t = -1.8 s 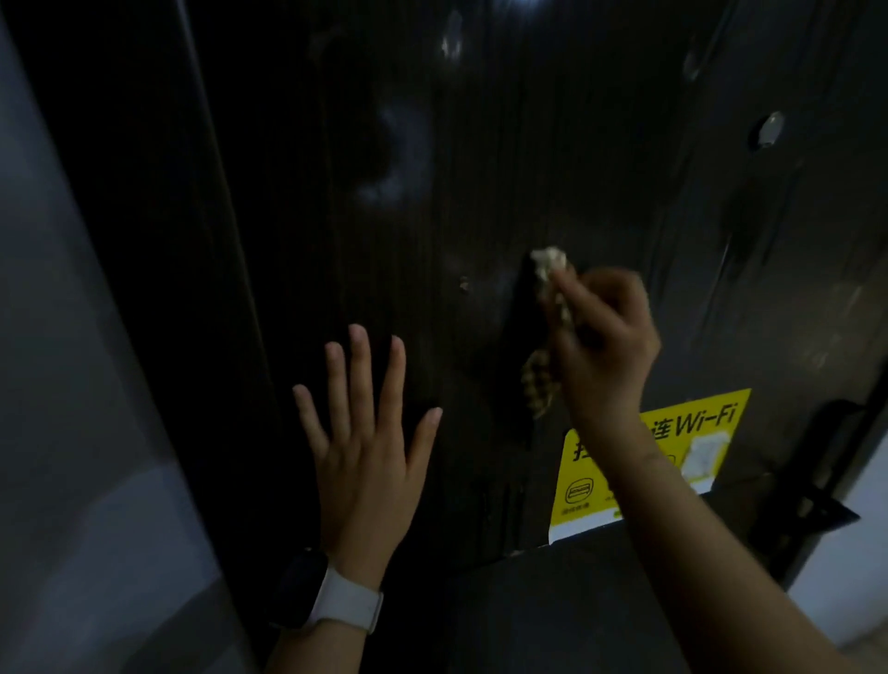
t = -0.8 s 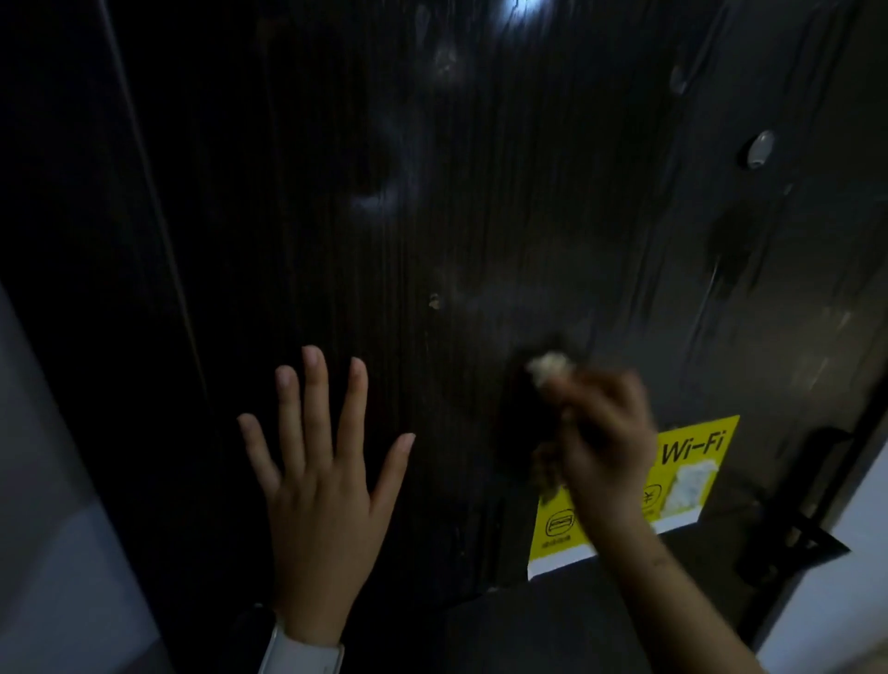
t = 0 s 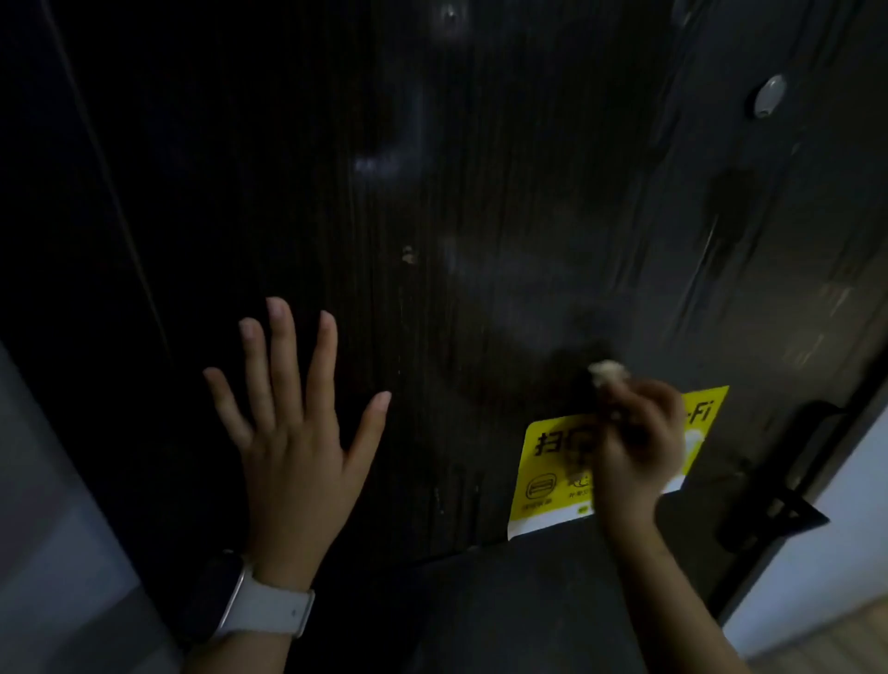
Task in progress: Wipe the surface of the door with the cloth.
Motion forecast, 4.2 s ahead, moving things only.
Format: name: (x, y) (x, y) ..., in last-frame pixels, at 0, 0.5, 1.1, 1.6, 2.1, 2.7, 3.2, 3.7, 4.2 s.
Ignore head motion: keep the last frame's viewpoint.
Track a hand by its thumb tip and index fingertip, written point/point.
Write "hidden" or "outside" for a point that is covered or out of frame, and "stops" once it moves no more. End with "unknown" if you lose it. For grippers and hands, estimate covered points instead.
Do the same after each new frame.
checkered cleaning cloth: (606, 381) (577, 397) (502, 495) (494, 534) (441, 578) (503, 538) (473, 520) (473, 493) (517, 436)
left hand: (380, 389)/(314, 310) (381, 387)/(312, 309) (418, 485)/(371, 409) (394, 530)/(375, 456) (285, 568)/(201, 499) (271, 590)/(206, 500) (269, 587)/(205, 500) stops
right hand: (608, 413)/(605, 382) (576, 427)/(574, 394) (510, 514)/(506, 489) (505, 553)/(497, 524) (435, 578)/(439, 574) (493, 559)/(504, 531) (474, 544)/(480, 509) (473, 518)/(478, 484) (519, 465)/(526, 430)

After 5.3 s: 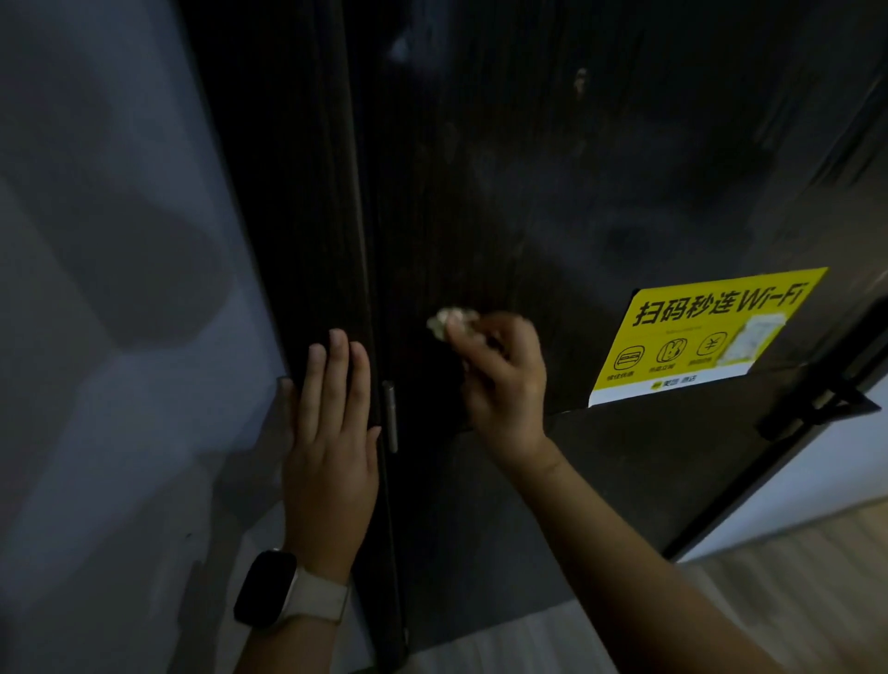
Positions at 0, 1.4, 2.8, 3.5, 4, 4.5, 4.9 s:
checkered cleaning cloth: (450, 325) (581, 338) (719, 277) (744, 262) (838, 197) (778, 197) (801, 194)
left hand: (372, 424)/(346, 341) (483, 396)/(468, 315) (663, 310)/(642, 201) (666, 307)/(648, 204) (675, 307)/(641, 205) stops
right hand: (471, 344)/(452, 314) (598, 356)/(594, 318) (721, 305)/(726, 259) (756, 285)/(756, 239) (840, 224)/(853, 188) (789, 229)/(785, 188) (811, 221)/(812, 185)

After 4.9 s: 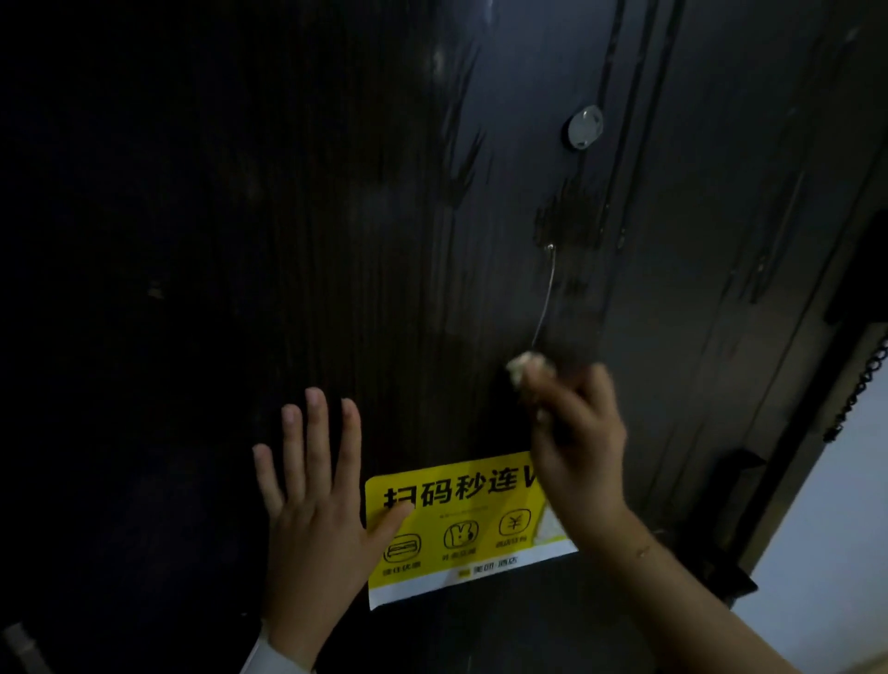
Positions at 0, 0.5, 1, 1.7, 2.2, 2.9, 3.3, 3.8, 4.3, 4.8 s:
checkered cleaning cloth: (526, 372) (514, 413) (519, 364) (599, 254) (550, 265) (571, 165) (596, 157) (617, 104) (632, 113) (733, 1)
left hand: (413, 497)/(338, 393) (413, 496)/(340, 392) (451, 449)/(411, 347) (465, 369)/(421, 254) (464, 370)/(422, 251) (461, 369)/(422, 256) (461, 369)/(419, 256) (460, 368)/(422, 256) (507, 38)/outside outside
right hand: (544, 401)/(531, 365) (528, 423)/(509, 390) (542, 384)/(519, 348) (615, 291)/(599, 253) (574, 291)/(551, 256) (595, 178)/(573, 149) (618, 179)/(600, 150) (638, 106)/(621, 80) (651, 120)/(630, 89) outside

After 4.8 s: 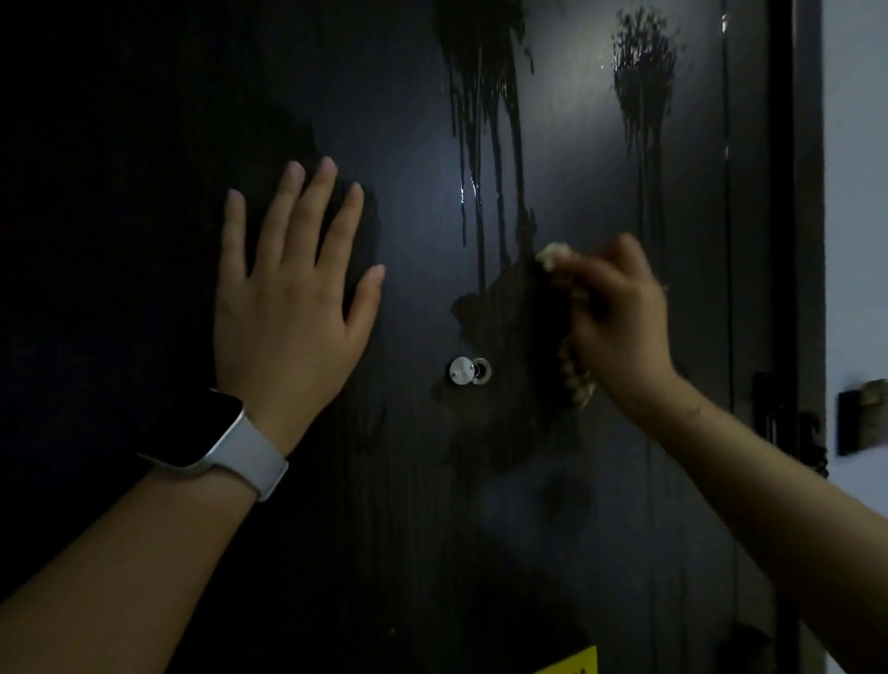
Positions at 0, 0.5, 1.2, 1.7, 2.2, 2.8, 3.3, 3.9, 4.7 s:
checkered cleaning cloth: (563, 278) (559, 222) (416, 215) (415, 177) (403, 154) (484, 51) outside outside outside
left hand: (372, 261)/(338, 180) (372, 260)/(341, 179) (370, 265)/(342, 181) (369, 267)/(338, 184) (352, 134)/(324, 64) (347, 42)/outside (354, 50)/outside outside outside
right hand: (575, 278)/(552, 258) (567, 221)/(549, 205) (447, 230)/(424, 204) (444, 200)/(419, 170) (430, 177)/(401, 152) (519, 71)/(489, 35) (519, 24)/outside outside outside

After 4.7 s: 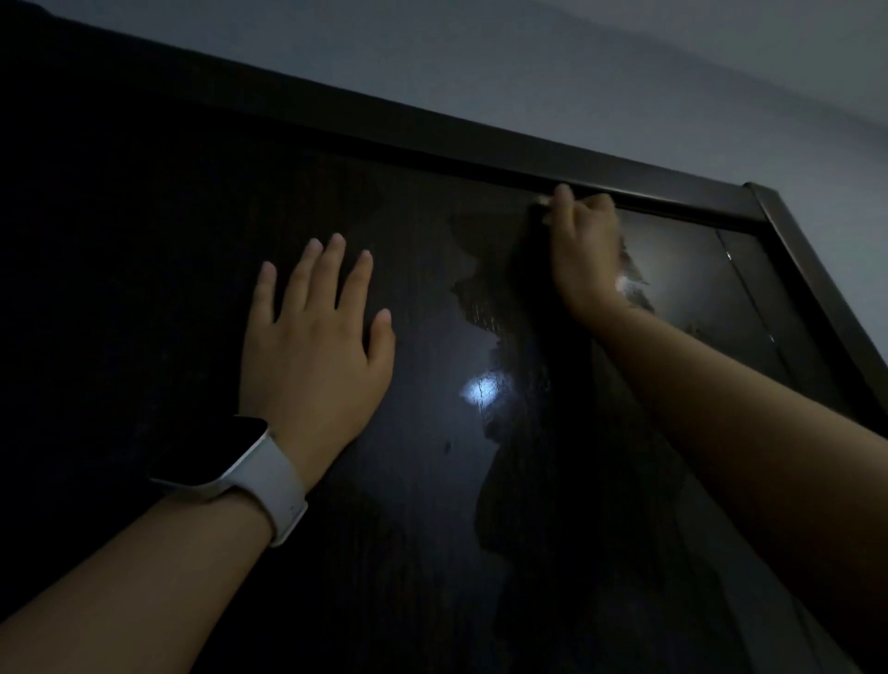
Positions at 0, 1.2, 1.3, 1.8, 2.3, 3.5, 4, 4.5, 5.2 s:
checkered cleaning cloth: (545, 207) (378, 214) (358, 301) (354, 210) (395, 553) outside outside outside outside
left hand: (379, 309)/(350, 251) (311, 325)/(292, 265) (308, 324)/(287, 265) (303, 322)/(289, 268) (347, 391)/(339, 322) outside/(433, 601) outside/(437, 607) outside/(434, 604) outside/(472, 618)
right hand: (557, 193)/(541, 230) (404, 226)/(385, 212) (388, 306)/(359, 294) (377, 219)/(356, 201) (434, 557)/(389, 545) outside outside outside outside

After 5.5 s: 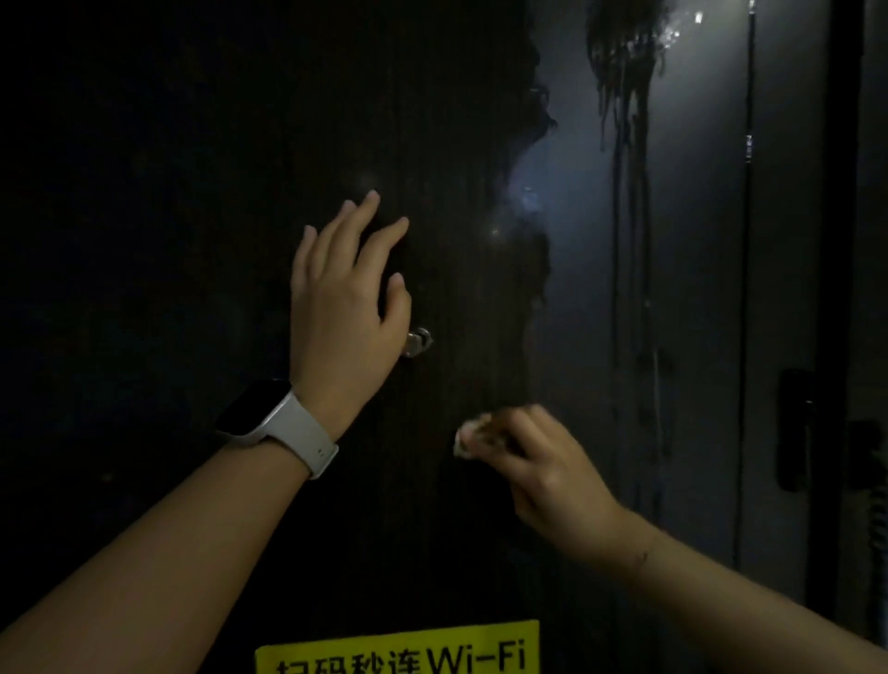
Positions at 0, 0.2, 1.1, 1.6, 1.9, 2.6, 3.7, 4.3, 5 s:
checkered cleaning cloth: (475, 435) (559, 396) (667, 344) (688, 341) (674, 570) (682, 545) (734, 537) (714, 656) outside
left hand: (392, 275)/(396, 219) (500, 295)/(506, 232) (551, 287)/(542, 226) (635, 348)/(637, 289) (631, 357)/(632, 299) (633, 358)/(633, 300) (647, 446)/(646, 382) (614, 608)/(572, 519) (608, 613)/(577, 521)
right hand: (499, 459)/(464, 426) (579, 408)/(552, 388) (694, 355)/(661, 330) (713, 354)/(684, 331) (698, 590)/(658, 555) (709, 560)/(666, 530) (772, 546)/(725, 526) outside/(701, 643) outside/(651, 655)

